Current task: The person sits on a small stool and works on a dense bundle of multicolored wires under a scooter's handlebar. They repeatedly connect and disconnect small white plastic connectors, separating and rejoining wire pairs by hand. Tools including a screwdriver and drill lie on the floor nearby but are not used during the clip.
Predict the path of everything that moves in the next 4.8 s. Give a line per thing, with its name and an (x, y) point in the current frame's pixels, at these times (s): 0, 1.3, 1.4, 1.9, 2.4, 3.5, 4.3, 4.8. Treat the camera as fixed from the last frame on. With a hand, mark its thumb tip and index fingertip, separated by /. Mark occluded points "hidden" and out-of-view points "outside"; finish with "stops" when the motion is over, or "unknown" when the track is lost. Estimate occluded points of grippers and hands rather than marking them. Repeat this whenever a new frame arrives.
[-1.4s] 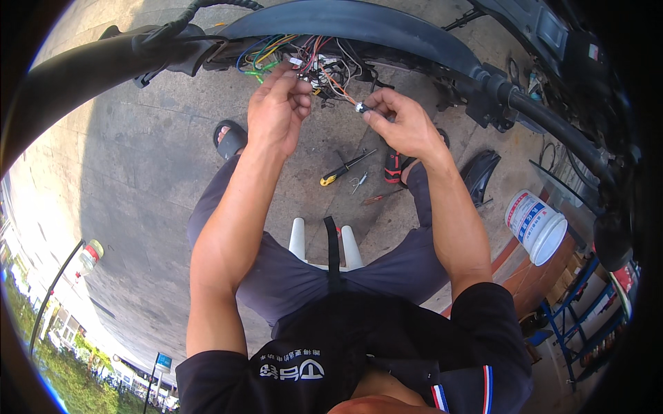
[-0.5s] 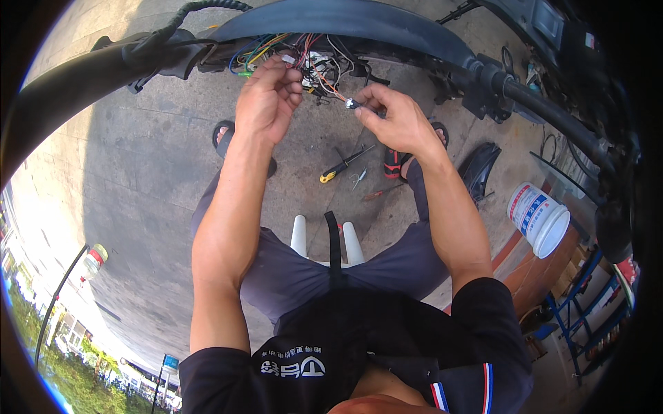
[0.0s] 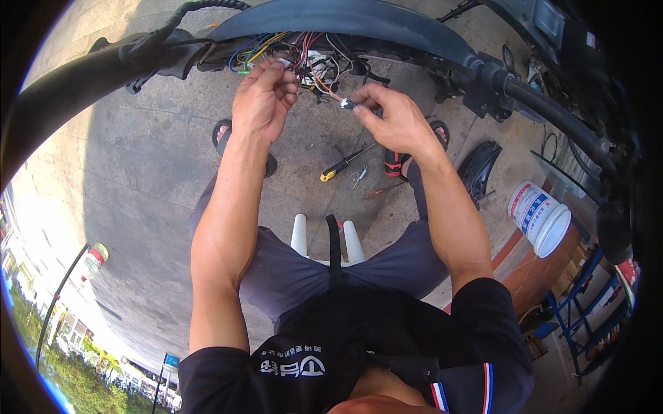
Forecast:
small white wire connector: (284, 62) (279, 61) (277, 60) (271, 59) (268, 56) stops
white and black connector with orange wires: (347, 103) (349, 102) (348, 99) (347, 96) (346, 96) (343, 92) (342, 94) (345, 89)
left hand: (279, 64)/(281, 61) (274, 64)/(277, 58) (272, 63)/(274, 58) (266, 60)/(269, 56) (265, 58)/(266, 54) (258, 60)/(261, 57) (265, 61)/(260, 54) (263, 62)/(260, 56)
right hand: (361, 111)/(360, 100) (366, 106)/(358, 98) (367, 104)/(359, 96) (368, 101)/(362, 93) (366, 101)/(359, 94) (363, 95)/(354, 88) (355, 103)/(348, 91) (353, 101)/(346, 88)

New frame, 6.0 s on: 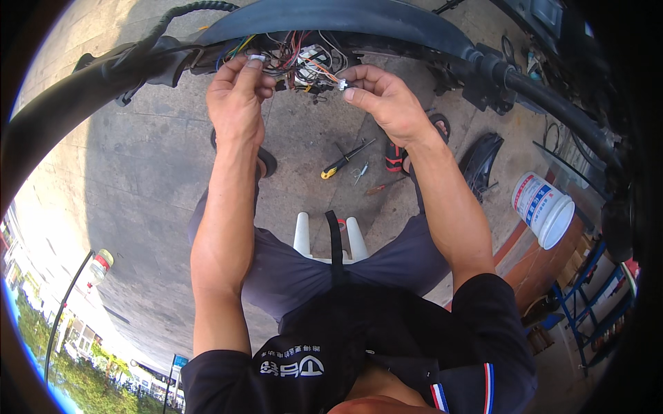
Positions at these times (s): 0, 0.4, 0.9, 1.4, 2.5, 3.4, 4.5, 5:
right hand: (345, 94)/(338, 81) (348, 84)/(340, 76) (350, 95)/(337, 81) (351, 97)/(337, 83) (351, 107)/(332, 87) stops

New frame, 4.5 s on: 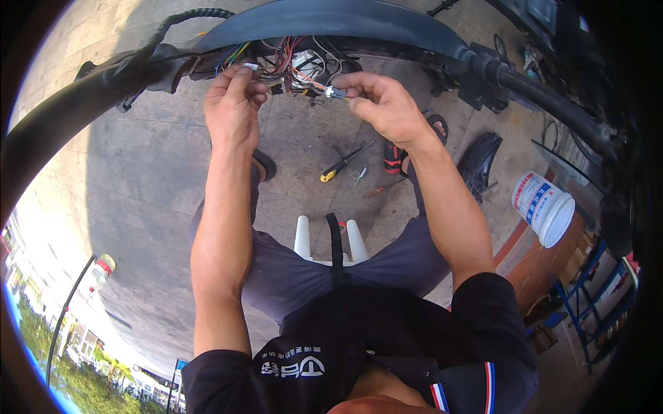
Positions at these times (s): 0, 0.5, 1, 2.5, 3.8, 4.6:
small white wire connector: (250, 66) (248, 68) (248, 67) (264, 70) stops
white and black connector with orange wires: (334, 92) (331, 93) (327, 99) (324, 106) (326, 110) (331, 107)
left hand: (245, 69)/(247, 67) (242, 71)/(242, 67) (244, 69)/(246, 64) (260, 71)/(258, 66) stops
right hand: (351, 107)/(335, 88) (351, 107)/(333, 88) (346, 112)/(330, 94) (346, 117)/(329, 101) (347, 119)/(333, 102) (340, 119)/(335, 95)

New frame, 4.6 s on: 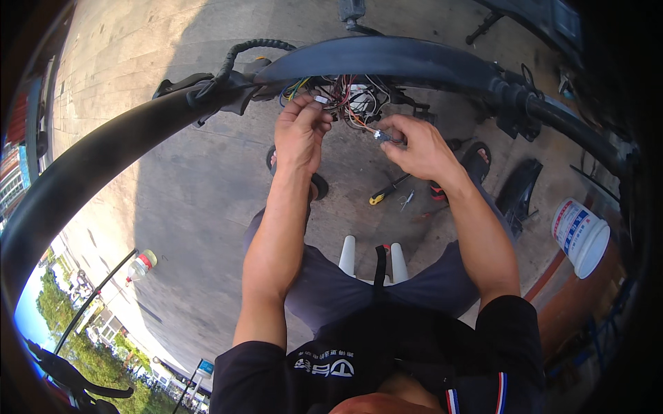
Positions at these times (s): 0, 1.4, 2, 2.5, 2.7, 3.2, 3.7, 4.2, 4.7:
white and black connector with orange wires: (381, 136) (385, 123) stops
right hand: (389, 147)/(384, 124) (388, 133)/(382, 120) (388, 135)/(379, 120) (390, 134)/(381, 118) (391, 130)/(380, 115) (392, 129)/(379, 115) (396, 130)/(376, 114) (378, 128)/(379, 120) (377, 129)/(373, 111)

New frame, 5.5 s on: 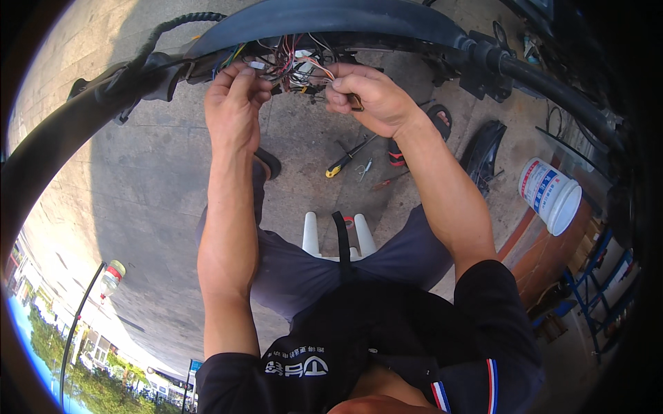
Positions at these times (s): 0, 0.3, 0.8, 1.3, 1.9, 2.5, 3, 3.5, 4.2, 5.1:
white and black connector with orange wires: (343, 87) (341, 90) (340, 90) (330, 100) (339, 92) (332, 100) (342, 83) hidden hidden hidden
right hand: (333, 85)/(312, 82) (336, 81)/(312, 85) (339, 69)/(317, 84) (339, 71)/(304, 87) (341, 60)/(311, 82) (327, 77)/(305, 94) (332, 75)/(322, 78) (330, 71)/(335, 61) (331, 80)/(324, 64) (327, 82)/(319, 76)

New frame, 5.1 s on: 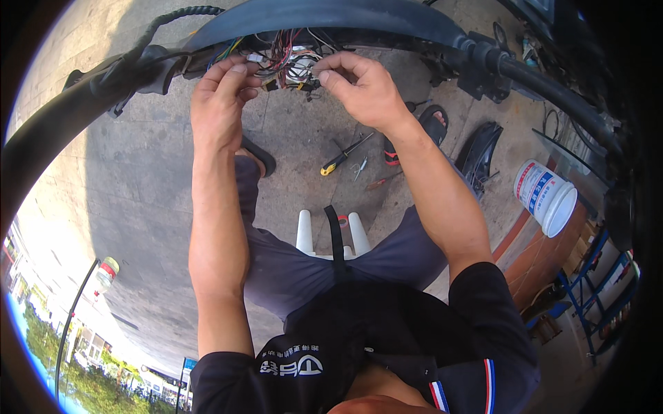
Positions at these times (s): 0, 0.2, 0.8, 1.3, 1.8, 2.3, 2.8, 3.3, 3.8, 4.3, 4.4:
small white wire connector: (255, 58) (259, 58) (266, 51) (266, 54) (263, 56) (267, 59) (264, 62) (249, 62) (248, 77) stops
left hand: (240, 66)/(243, 59) (245, 68)/(249, 60) (254, 59)/(259, 51) (251, 60)/(258, 55) (250, 58)/(253, 59) (263, 66)/(265, 63) (263, 65)/(266, 63) (249, 66)/(253, 59) (247, 82)/(249, 73) stops
right hand: (324, 79)/(317, 73) (321, 80)/(311, 75) (353, 57)/(320, 74) (327, 86)/(317, 85) (329, 88)/(324, 84) (326, 86)/(320, 83) (326, 92)/(320, 89) (315, 92)/(309, 86) (310, 97)/(304, 90) stops

